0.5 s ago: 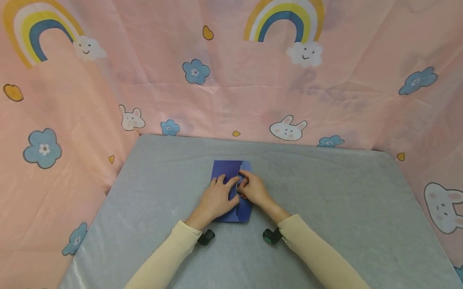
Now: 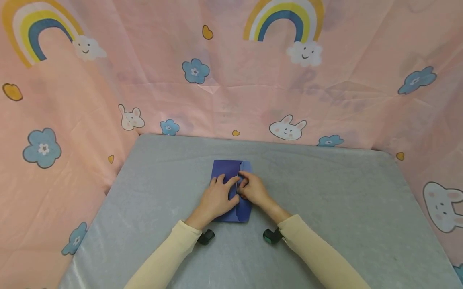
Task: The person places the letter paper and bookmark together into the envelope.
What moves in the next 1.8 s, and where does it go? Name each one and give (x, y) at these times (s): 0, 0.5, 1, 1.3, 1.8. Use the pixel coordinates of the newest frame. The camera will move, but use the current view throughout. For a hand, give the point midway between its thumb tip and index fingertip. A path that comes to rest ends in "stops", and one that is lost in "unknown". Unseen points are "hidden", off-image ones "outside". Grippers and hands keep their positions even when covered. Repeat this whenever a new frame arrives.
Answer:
right hand: (246, 179) (246, 184) (245, 188) (251, 183) (261, 181)

